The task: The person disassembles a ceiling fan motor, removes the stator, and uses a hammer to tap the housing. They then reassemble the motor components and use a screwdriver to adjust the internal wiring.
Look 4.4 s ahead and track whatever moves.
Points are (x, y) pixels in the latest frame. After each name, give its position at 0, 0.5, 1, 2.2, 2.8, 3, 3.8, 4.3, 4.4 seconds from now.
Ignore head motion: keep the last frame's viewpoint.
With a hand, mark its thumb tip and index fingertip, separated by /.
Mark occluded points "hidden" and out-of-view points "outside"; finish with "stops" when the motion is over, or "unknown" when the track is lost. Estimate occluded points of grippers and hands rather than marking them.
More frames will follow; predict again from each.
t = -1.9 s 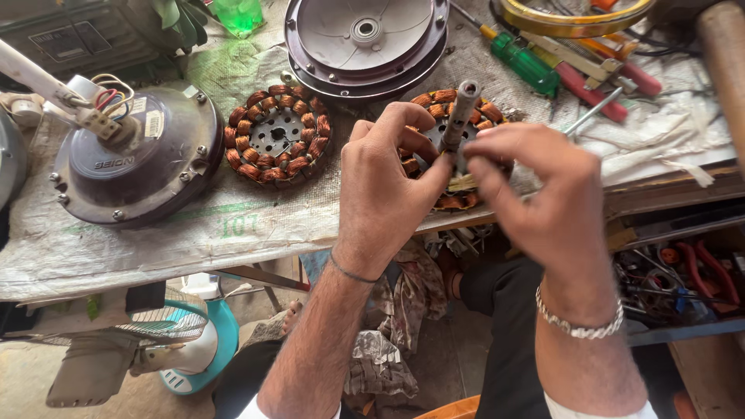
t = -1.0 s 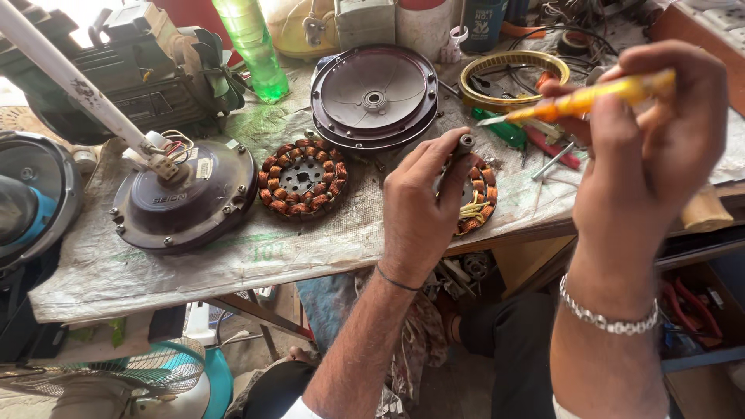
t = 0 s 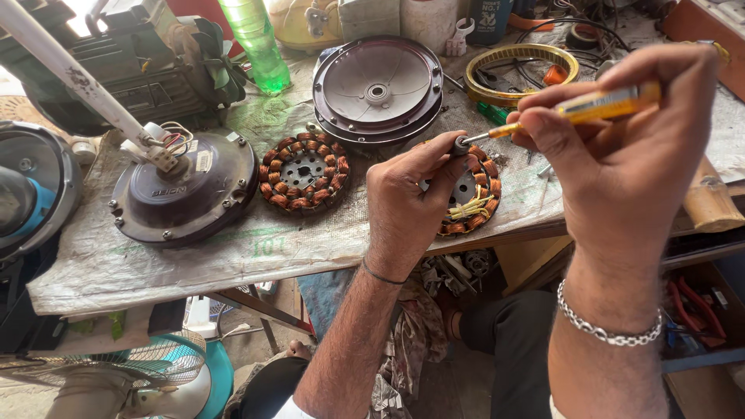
yellow-orange tester screwdriver: (563, 115) (562, 160) (552, 156) (520, 127) (560, 123) (550, 135) (535, 133) (538, 143) (551, 137)
left hand: (463, 161)/(460, 130) (468, 160)/(466, 130) (466, 159)/(464, 126) (465, 154)/(461, 130) (466, 154)/(460, 129) (466, 156)/(459, 130) (464, 151)/(453, 122) (453, 139)/(447, 124) (445, 136)/(441, 124)
right hand: (543, 101)/(605, 82) (549, 143)/(613, 156) (552, 154)/(605, 153) (540, 85)/(564, 83) (538, 132)/(609, 100) (521, 139)/(598, 123) (555, 117)/(580, 124) (555, 127)/(597, 134) (564, 130)/(609, 139)

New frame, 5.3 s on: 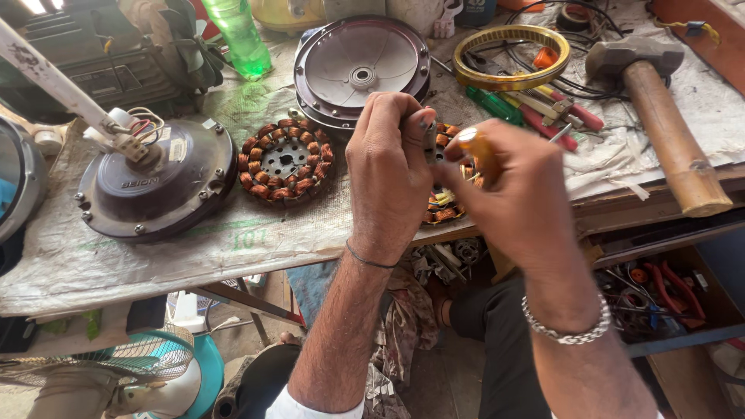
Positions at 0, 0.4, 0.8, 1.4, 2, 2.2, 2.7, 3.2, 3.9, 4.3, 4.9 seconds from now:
copper-wound stator with metal shaft: (436, 171) (434, 162) (424, 165) (425, 168) (421, 167) (421, 168) (426, 170) (419, 167) (418, 166) (427, 170) (419, 182)
yellow-orange tester screwdriver: (478, 154) (446, 176) (431, 185) (447, 172) (482, 179) (456, 191) (520, 150) (510, 166) (489, 178) (546, 164) (546, 187)
left hand: (428, 105)/(416, 113) (431, 103)/(417, 110) (418, 99)/(412, 109) (436, 112)/(431, 107) (423, 112)/(421, 104) (423, 124)/(425, 106) (431, 141)/(432, 106) (411, 128)/(414, 98) (420, 130)/(430, 95) (438, 148)/(443, 114) (438, 192)/(437, 170)
right hand: (436, 167)/(464, 156) (429, 195)/(444, 170) (427, 185)/(427, 172) (428, 179)/(436, 166) (445, 184)/(449, 173) (438, 192)/(440, 177) (479, 147)/(478, 138) (482, 150)/(492, 152) (470, 175)/(474, 164) (520, 159)/(530, 139) (530, 202)/(532, 172)

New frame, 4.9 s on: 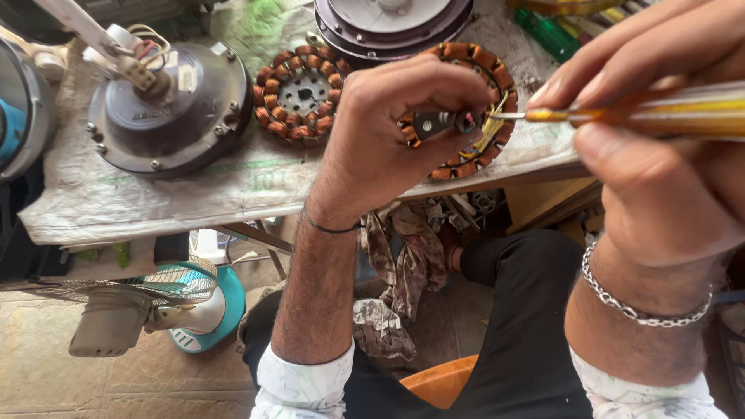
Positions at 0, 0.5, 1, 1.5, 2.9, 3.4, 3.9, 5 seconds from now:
copper-wound stator with metal shaft: (454, 116) (447, 123) (433, 128) (447, 123) (437, 124) (429, 116) (442, 109) (440, 110)
yellow-orange tester screwdriver: (629, 115) hidden (559, 236) (538, 279) (509, 83) (555, 59) (457, 128) (605, 53)
left hand: (475, 129)/(479, 100) (466, 140)/(472, 111) (466, 149)/(466, 72) (473, 161)/(475, 88) (462, 110)/(457, 49) (444, 57)/(446, 40) (457, 38)/(461, 20) (427, 14)/(459, 29)
right hand: (603, 136)/(612, 96) (562, 143)/(565, 115) (473, 170)/(478, 143) (482, 190)/(491, 181) (505, 82)/(474, 68) (481, 51)/(491, 44) (456, 132)/(454, 119) (536, 31)/(541, 55)

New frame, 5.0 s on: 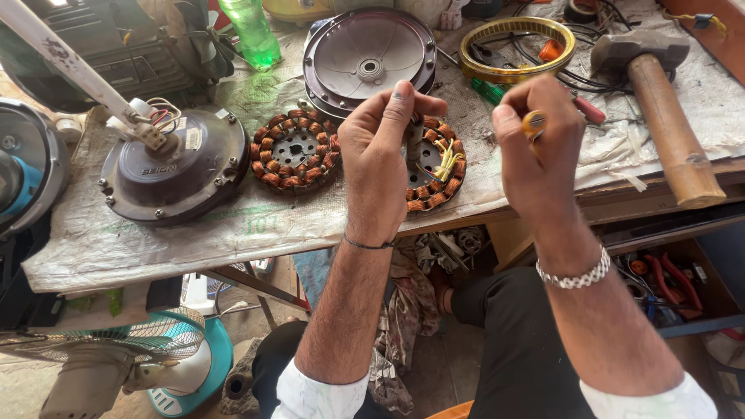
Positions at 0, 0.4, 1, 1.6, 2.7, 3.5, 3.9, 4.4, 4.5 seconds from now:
yellow-orange tester screwdriver: (533, 125) (487, 119) (448, 134) (460, 124) stops
left hand: (406, 91)/(431, 101) (408, 100)/(423, 90) (406, 103)/(406, 100) (422, 110)/(413, 92) (389, 136)/(390, 134) (377, 137)/(380, 137) (384, 143)/(384, 139) (413, 225)/(395, 132) (408, 223)/(397, 132)
right hand: (493, 102)/(500, 118) (481, 114)/(478, 102) (475, 126)/(473, 127) (473, 134)/(471, 122) (475, 141)/(461, 118) (472, 153)/(457, 133) (474, 146)/(462, 137) (491, 147)/(475, 138) (481, 168)/(471, 154)

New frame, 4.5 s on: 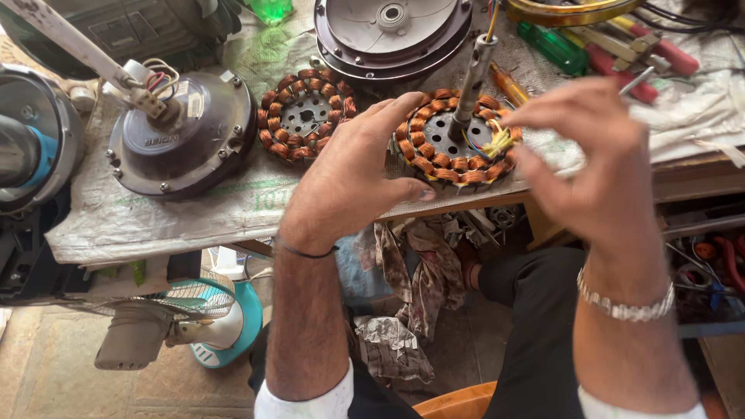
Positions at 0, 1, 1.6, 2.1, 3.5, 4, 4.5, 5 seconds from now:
left hand: (431, 200)/(419, 90) (442, 147)/(442, 133) (442, 138)/(434, 142) (440, 138)/(434, 143) (443, 140)/(437, 137) (434, 143)/(433, 144) (451, 175)/(443, 137) (489, 188)/(458, 80)
right hand: (524, 131)/(512, 114) (450, 173)/(461, 148) (452, 175)/(468, 152) (452, 178)/(467, 152) (453, 174)/(467, 150) (457, 168)/(471, 150) (473, 133)/(482, 118) (490, 131)/(499, 119)

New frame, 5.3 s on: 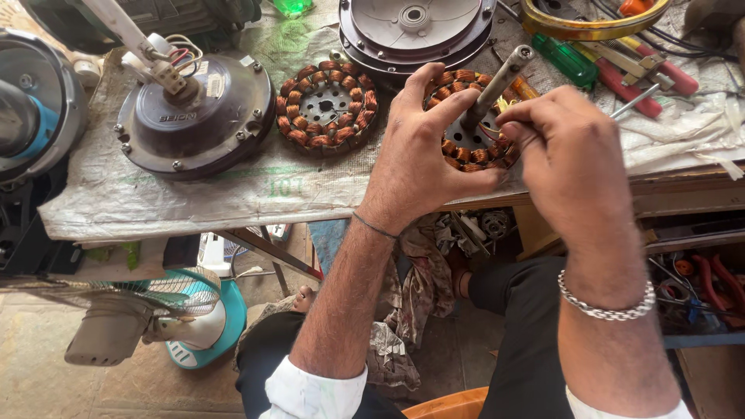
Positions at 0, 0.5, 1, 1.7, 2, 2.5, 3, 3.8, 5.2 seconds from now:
left hand: (493, 177)/(476, 91) (490, 179)/(477, 91) (486, 184)/(480, 97) (486, 190)/(483, 100) (489, 190)/(484, 98) (488, 191)/(482, 99) (485, 187)/(485, 99) (491, 191)/(481, 97) (484, 188)/(484, 96)
right hand: (509, 124)/(507, 118) (500, 137)/(516, 127) (518, 137)/(497, 122) (504, 138)/(501, 126) (503, 140)/(494, 127) (524, 137)/(500, 125) (485, 144)/(493, 127) (508, 132)/(491, 120) (483, 136)/(489, 116)

